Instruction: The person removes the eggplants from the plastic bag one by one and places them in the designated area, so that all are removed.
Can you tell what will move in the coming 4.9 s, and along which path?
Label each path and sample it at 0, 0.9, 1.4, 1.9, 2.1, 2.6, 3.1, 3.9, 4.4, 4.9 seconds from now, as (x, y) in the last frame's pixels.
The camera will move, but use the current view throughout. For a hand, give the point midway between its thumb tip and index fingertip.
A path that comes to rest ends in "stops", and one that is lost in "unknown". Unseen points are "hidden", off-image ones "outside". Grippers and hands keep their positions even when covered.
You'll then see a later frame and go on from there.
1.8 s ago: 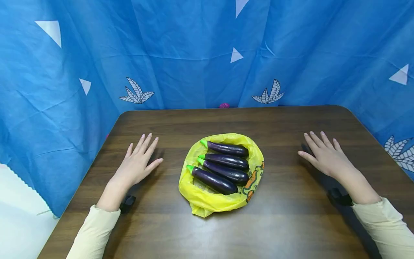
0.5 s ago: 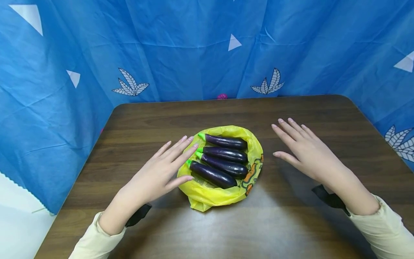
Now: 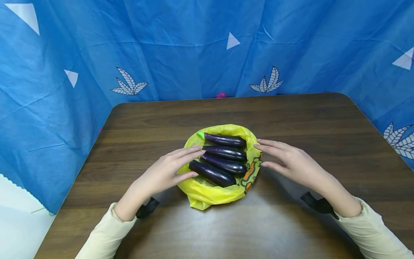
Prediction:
purple eggplant: (213, 173) (213, 173) (216, 175) (216, 173) (216, 172) (213, 168) (186, 145) (166, 142) stops
yellow plastic bag: (220, 166) (220, 166) (221, 167) (223, 167) (225, 166) (230, 165) stops
left hand: (199, 166) (200, 170) (202, 173) (204, 172) (204, 170) (200, 164) (171, 144) (153, 141) (153, 145) (154, 147)
right hand: (261, 157) (254, 174) (257, 174) (260, 171) (263, 169) (269, 163) stops

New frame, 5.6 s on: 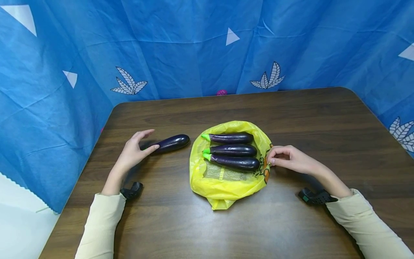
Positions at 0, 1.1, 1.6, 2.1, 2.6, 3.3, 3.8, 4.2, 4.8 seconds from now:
purple eggplant: (234, 162) (234, 162) (235, 162) (233, 168) (234, 168) (222, 160) (195, 142) (173, 129) (165, 130)
left hand: (154, 138) (218, 160) (220, 166) (219, 167) (220, 166) (208, 157) (178, 140) (157, 132) (150, 131)

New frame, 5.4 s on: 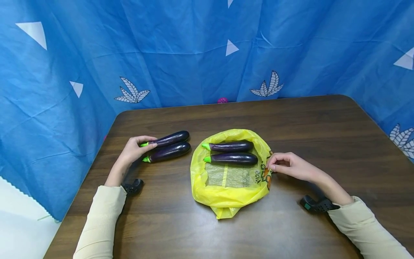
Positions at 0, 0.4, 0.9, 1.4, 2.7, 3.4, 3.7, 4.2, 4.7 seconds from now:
left hand: (153, 142) (154, 145) (155, 146) (155, 145) (192, 140) (216, 157) (218, 160) (218, 163) (217, 163)

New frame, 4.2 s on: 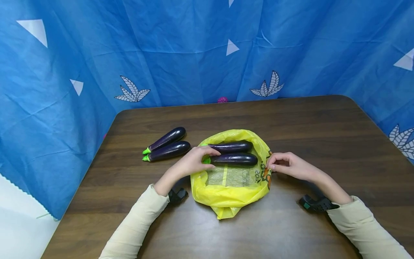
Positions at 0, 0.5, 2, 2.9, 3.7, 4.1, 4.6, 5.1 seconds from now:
purple eggplant: (232, 159) (232, 162) (229, 157) (209, 136) (186, 124) (174, 124) (167, 124) (165, 127)
left hand: (218, 163) (217, 163) (212, 153) (189, 135) (165, 128) (154, 129) (147, 130) (145, 133)

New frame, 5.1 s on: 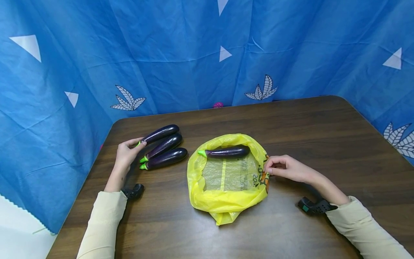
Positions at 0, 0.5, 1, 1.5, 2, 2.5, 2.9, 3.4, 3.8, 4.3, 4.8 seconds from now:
left hand: (141, 141) (142, 145) (144, 149) (142, 145) (167, 136) (200, 147) (208, 153) stops

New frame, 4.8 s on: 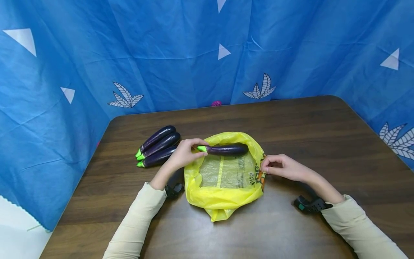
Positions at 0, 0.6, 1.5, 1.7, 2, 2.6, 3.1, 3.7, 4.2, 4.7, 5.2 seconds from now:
purple eggplant: (225, 150) (224, 149) (212, 136) (206, 132) (199, 127) (176, 121) (158, 123) (151, 126) (150, 129) (152, 132) (152, 132)
left hand: (208, 151) (206, 148) (192, 137) (186, 133) (178, 130) (156, 128) (140, 129) (133, 132) (132, 136) (136, 142) (137, 143)

